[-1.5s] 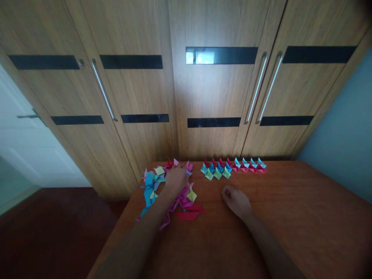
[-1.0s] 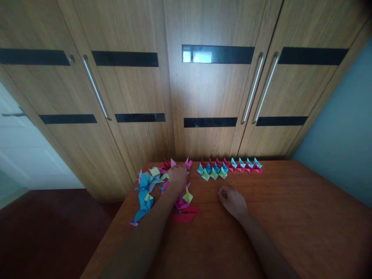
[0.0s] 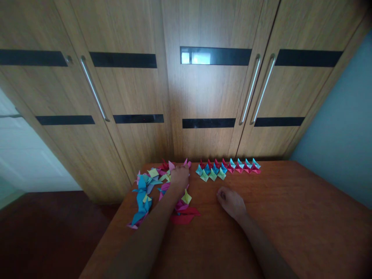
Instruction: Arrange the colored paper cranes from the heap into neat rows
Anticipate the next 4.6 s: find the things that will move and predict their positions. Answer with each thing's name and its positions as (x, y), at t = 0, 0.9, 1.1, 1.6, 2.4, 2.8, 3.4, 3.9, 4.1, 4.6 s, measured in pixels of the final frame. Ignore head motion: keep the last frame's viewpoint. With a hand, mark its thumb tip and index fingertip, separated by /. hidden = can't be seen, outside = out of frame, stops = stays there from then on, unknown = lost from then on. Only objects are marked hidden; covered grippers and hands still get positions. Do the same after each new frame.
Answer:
lavender paper crane: hidden (203, 202) (212, 186) (230, 175) stops
pink paper crane: (157, 226) (157, 226) (157, 226) (157, 226) (157, 226) (158, 225) (159, 225) (192, 206) (204, 199) (238, 175)
left hand: (184, 173)/(186, 169) (201, 206)/(204, 201) (200, 206)/(204, 195) (202, 211)/(207, 202) (202, 213)/(208, 208) (176, 211)/(182, 202) (152, 237)/(155, 230) (181, 207)/(188, 205) (195, 198)/(201, 198) (194, 205)/(202, 201)
right hand: (220, 194)/(220, 197) (207, 197)/(208, 204) (220, 187)/(220, 193) (233, 179)/(235, 181) (233, 180)/(235, 182) (231, 189)/(231, 192) (231, 189)/(230, 194) (213, 199)/(211, 198) (210, 200)/(209, 200) (242, 180)/(242, 181)

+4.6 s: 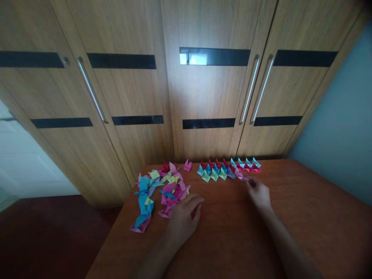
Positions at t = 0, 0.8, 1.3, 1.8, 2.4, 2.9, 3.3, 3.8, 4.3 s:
pink paper crane: (142, 227) (142, 227) (142, 227) (142, 227) (143, 228) (161, 214) (198, 196) (206, 200) (252, 172)
blue paper crane: (141, 220) (141, 220) (141, 220) (141, 220) (141, 220) (155, 204) (155, 208) stops
left hand: (197, 206)/(206, 202) (200, 212)/(209, 207) (199, 212)/(208, 207) (174, 205)/(180, 196) (134, 233)/(138, 226) (154, 218)/(156, 214) (188, 196)/(192, 194) (197, 199)/(203, 197) (198, 204)/(206, 200)
right hand: (244, 180)/(244, 180) (241, 177)/(244, 177) (242, 179)/(244, 179) (243, 186)/(243, 188) (243, 186)/(242, 188) (242, 186)/(241, 188) (226, 186)/(225, 188) (212, 199)/(211, 201) (255, 177)/(255, 178)

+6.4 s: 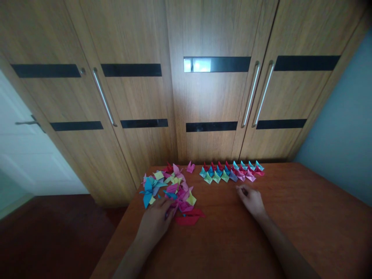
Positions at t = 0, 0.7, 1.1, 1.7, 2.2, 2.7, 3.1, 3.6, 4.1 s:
pink paper crane: (170, 212) (169, 214) (174, 209) (214, 205) (237, 179) (262, 178) (260, 176) stops
left hand: (172, 209)/(176, 204) (165, 220)/(171, 211) (170, 217)/(175, 210) (211, 209)/(216, 207) (206, 211)/(213, 206) (208, 214)/(217, 210) (211, 221)/(220, 216) stops
right hand: (237, 188)/(239, 194) (237, 188)/(238, 194) (237, 187)/(238, 194) (216, 205)/(215, 206) (243, 182)/(242, 183) (267, 182)/(269, 183) (261, 180)/(265, 182) stops

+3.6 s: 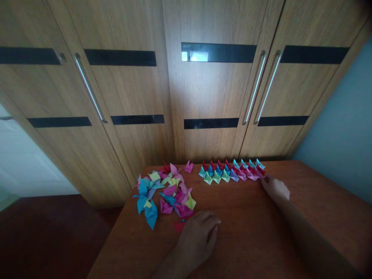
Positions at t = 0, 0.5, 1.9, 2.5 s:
left hand: (213, 229)/(224, 225) (213, 228)/(223, 225) (153, 184)/(154, 178) (154, 185)/(157, 179)
right hand: (261, 178)/(264, 180) (261, 179)/(264, 179) (253, 188)/(252, 189) (253, 188)/(252, 188)

